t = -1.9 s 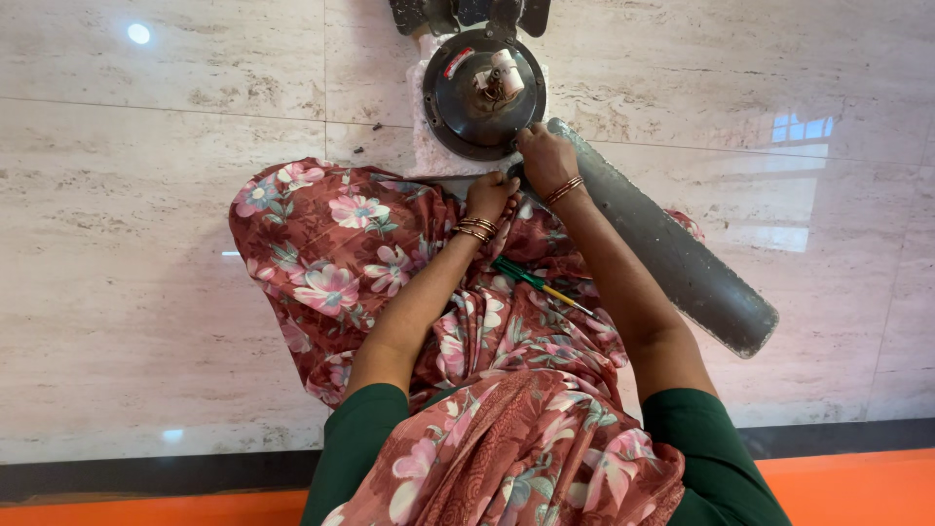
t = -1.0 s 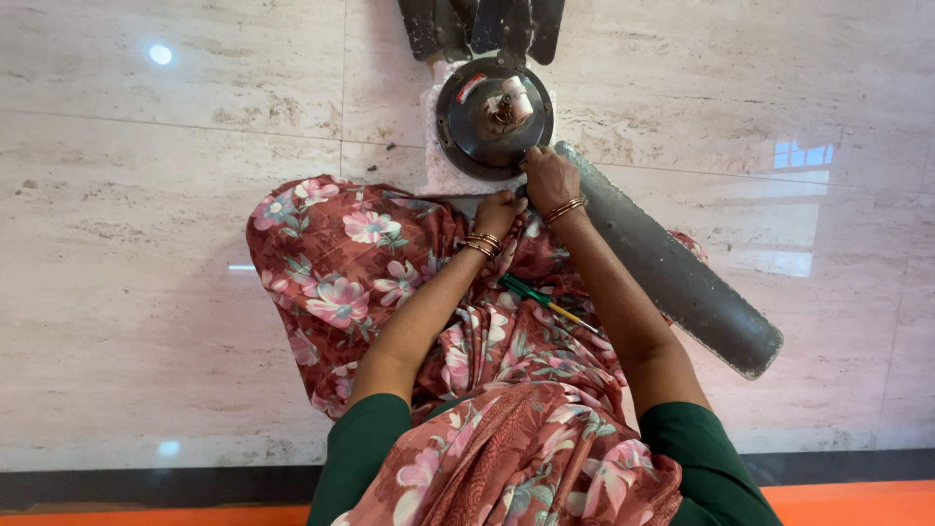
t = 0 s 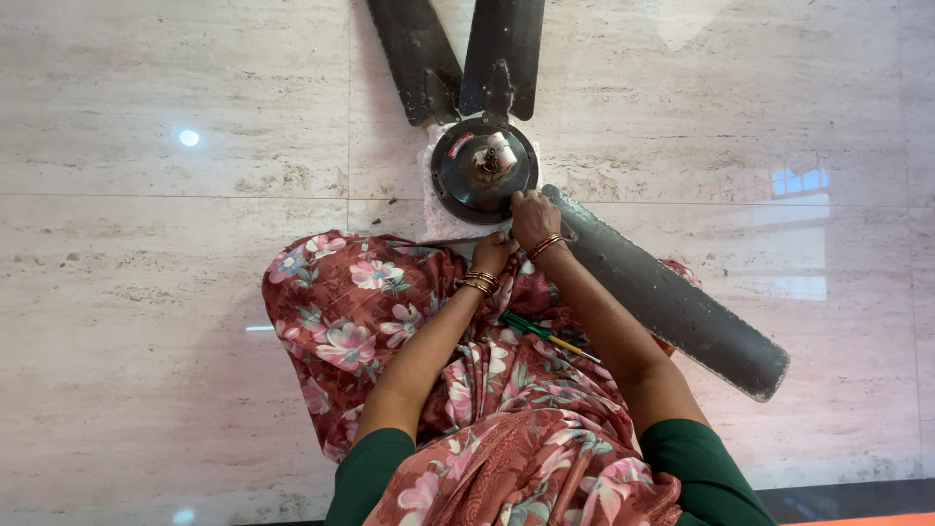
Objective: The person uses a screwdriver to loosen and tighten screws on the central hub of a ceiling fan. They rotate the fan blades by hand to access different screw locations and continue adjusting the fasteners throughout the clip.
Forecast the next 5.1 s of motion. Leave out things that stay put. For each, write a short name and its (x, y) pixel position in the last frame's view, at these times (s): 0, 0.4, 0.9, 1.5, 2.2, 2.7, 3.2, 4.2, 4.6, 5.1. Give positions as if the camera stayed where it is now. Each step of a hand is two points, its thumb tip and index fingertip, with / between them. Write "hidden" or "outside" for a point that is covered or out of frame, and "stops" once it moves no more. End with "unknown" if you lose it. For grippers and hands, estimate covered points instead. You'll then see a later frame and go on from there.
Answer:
left hand: (524, 232)/(518, 243) (525, 207)/(518, 219) (526, 167)/(519, 178) (529, 157)/(518, 171) (527, 209)/(519, 219) (525, 212)/(518, 224) (521, 210)/(510, 223) (522, 191)/(510, 203) (522, 186)/(512, 199) (525, 180)/(517, 194)
right hand: (509, 197)/(516, 198) (506, 168)/(515, 170) (506, 131)/(516, 128) (519, 118)/(519, 116) (512, 171)/(517, 171) (497, 176)/(515, 173) (491, 175)/(510, 172) (503, 154)/(509, 152) (497, 143)/(509, 147) (497, 142)/(515, 138)

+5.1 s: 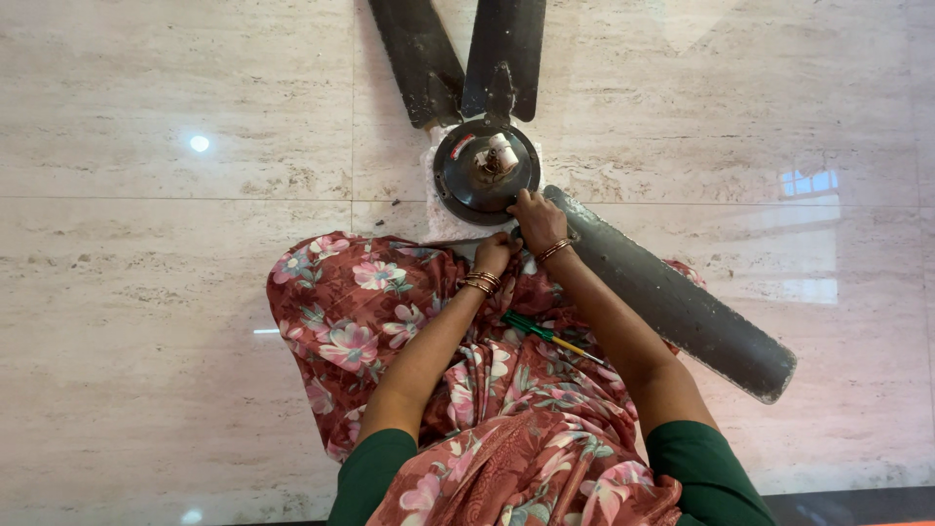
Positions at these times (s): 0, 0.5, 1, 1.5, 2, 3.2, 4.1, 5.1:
green-handled screwdriver: (551, 338) (551, 338) (551, 338) (551, 338) (551, 338) (551, 338) (551, 338) (521, 336)
left hand: (528, 232)/(521, 243) (529, 230)/(520, 240) (497, 224)/(499, 238) (485, 227)/(488, 235) (502, 231)/(504, 235) (495, 239)/(499, 243) (491, 242)/(495, 245) (490, 245)/(494, 253)
right hand: (503, 201)/(520, 197) (509, 210)/(518, 202) (530, 197)/(527, 185) (512, 188)/(511, 180) (517, 190)/(514, 187) (506, 199)/(522, 195) (509, 199)/(521, 196) (523, 344)/(533, 328)

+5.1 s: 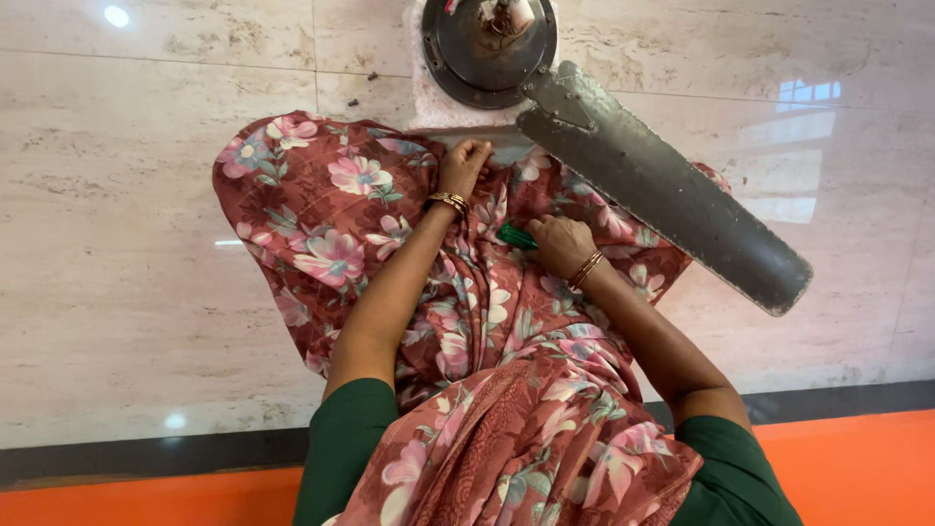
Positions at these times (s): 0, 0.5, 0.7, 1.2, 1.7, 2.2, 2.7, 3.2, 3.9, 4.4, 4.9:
green-handled screwdriver: (529, 240) (630, 123) (601, 72) (583, 46) (578, 41) (570, 35) (559, 32) (562, 40) (566, 25) (576, 27) (564, 24)
left hand: (495, 135)/(498, 145) (492, 131)/(495, 141) (492, 132)/(495, 143) (491, 133)/(493, 143) (490, 134)/(493, 145) (490, 132)/(493, 144) (486, 127)/(490, 137) (486, 120)/(489, 133) (485, 105)/(487, 118) (474, 82)/(474, 87) (332, 122)/(326, 127)
right hand: (525, 250)/(536, 234) (616, 116)/(690, 61) (595, 72)/(659, 24) (581, 56)/(631, 13) (577, 51)/(627, 8) (570, 51)/(596, 3) (562, 30)/outside (551, 19)/outside (536, 13)/outside (546, 13)/outside (541, 6)/outside

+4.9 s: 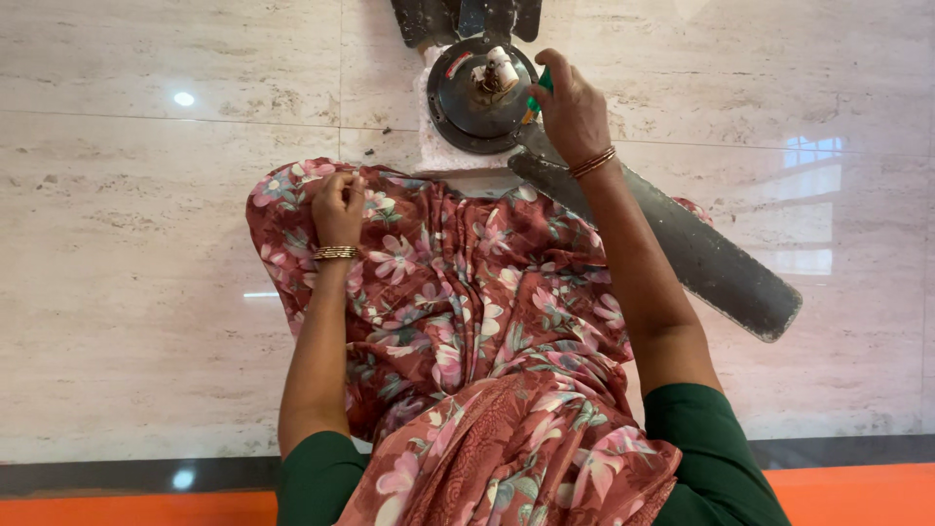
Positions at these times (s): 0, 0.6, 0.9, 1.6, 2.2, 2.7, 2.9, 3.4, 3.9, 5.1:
left hand: (360, 179)/(355, 183) (385, 178)/(376, 182) (386, 177)/(376, 180) (390, 174)/(380, 179) (442, 179)/(424, 143) (439, 174)/(423, 140) (440, 174)/(423, 140) (442, 176)/(426, 138) (466, 175)/(448, 122) (465, 184)/(452, 130)
right hand: (531, 87)/(543, 56) (534, 97)/(531, 56) (541, 91)/(558, 50) (541, 88)/(559, 59) (533, 89)/(537, 49) (524, 85)/(534, 49) (526, 78)/(546, 35) (535, 84)/(551, 42) (540, 99)/(555, 55) (537, 89)/(554, 56)

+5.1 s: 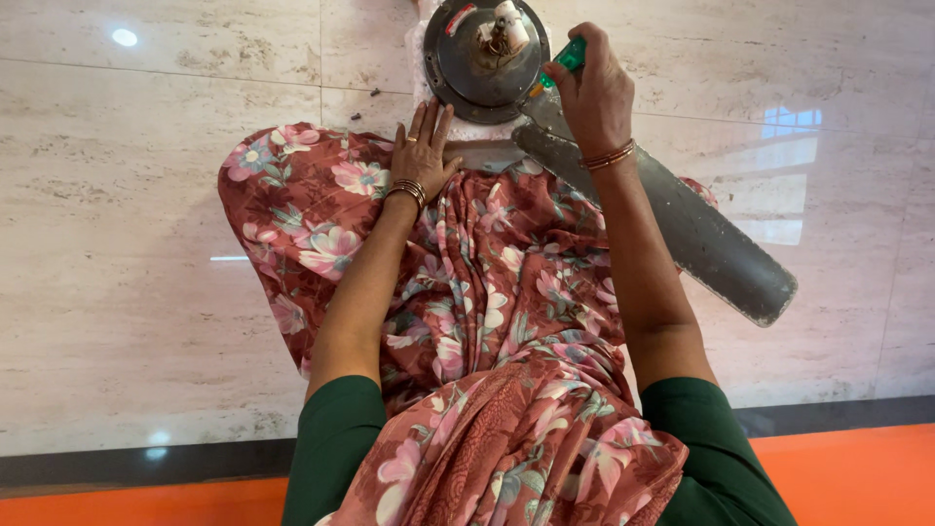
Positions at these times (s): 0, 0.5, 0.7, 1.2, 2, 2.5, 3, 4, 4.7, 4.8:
left hand: (461, 160)/(450, 101) (461, 160)/(450, 100) (461, 160)/(450, 100) (460, 159)/(449, 99) (460, 158)/(449, 100) (461, 157)/(451, 100) (459, 151)/(448, 91) (458, 141)/(448, 80) (458, 151)/(447, 91) (458, 150)/(447, 91)
right hand: (553, 64)/(577, 27) (544, 61)/(573, 26) (563, 69)/(578, 24) (552, 78)/(567, 41) (543, 70)/(552, 41) (554, 69)/(571, 35) (546, 82)/(551, 37) (543, 45)/(559, 18) (557, 58)/(579, 29) (552, 61)/(569, 26)

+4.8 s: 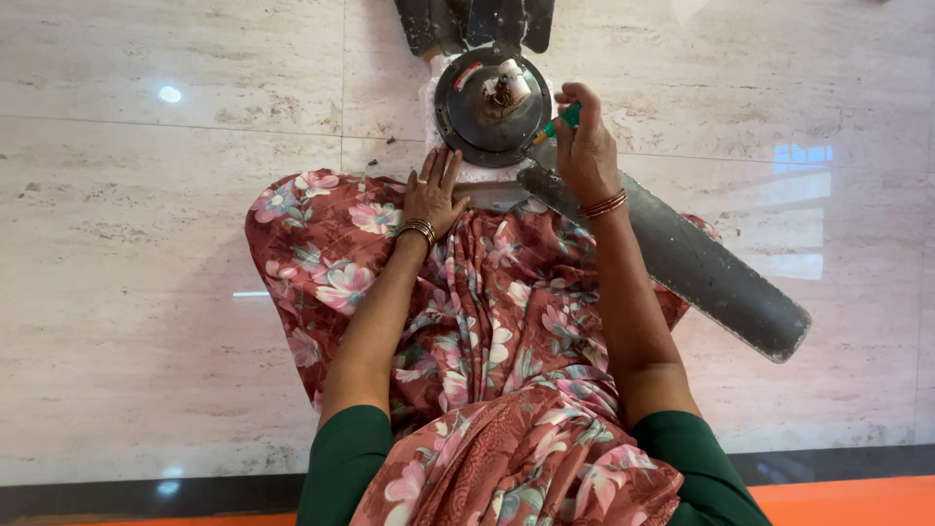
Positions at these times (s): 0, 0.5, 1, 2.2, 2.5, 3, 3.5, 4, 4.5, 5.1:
dark ceiling fan: (492, 107) (492, 107) (492, 107) (492, 107) (492, 107) (492, 107) (492, 109) (499, 106) (517, 95) (532, 89)
green-handled screwdriver: (555, 126) (547, 125) (566, 120) (557, 124) (555, 121) (555, 120) (598, 317) (586, 271) (625, 213) (592, 210)
white foam block: (473, 172) (473, 172) (473, 172) (473, 172) (473, 172) (473, 172) (457, 167) (468, 169) (505, 161) (524, 161)
left hand: (469, 198)/(458, 145) (469, 200)/(459, 148) (469, 201)/(458, 147) (471, 200)/(460, 147) (470, 201)/(459, 149) (473, 200)/(461, 147) (460, 179)/(424, 133) (470, 182)/(428, 143) (505, 187)/(467, 153) (465, 115)/(463, 103)
right hand: (554, 121)/(569, 90) (540, 125)/(555, 91) (567, 106)/(607, 79) (563, 118)/(578, 76) (558, 113)/(577, 83) (558, 108)/(585, 78) (591, 251)/(584, 253) (609, 207)/(602, 214) (652, 132)/(652, 147) (565, 157)/(585, 144)

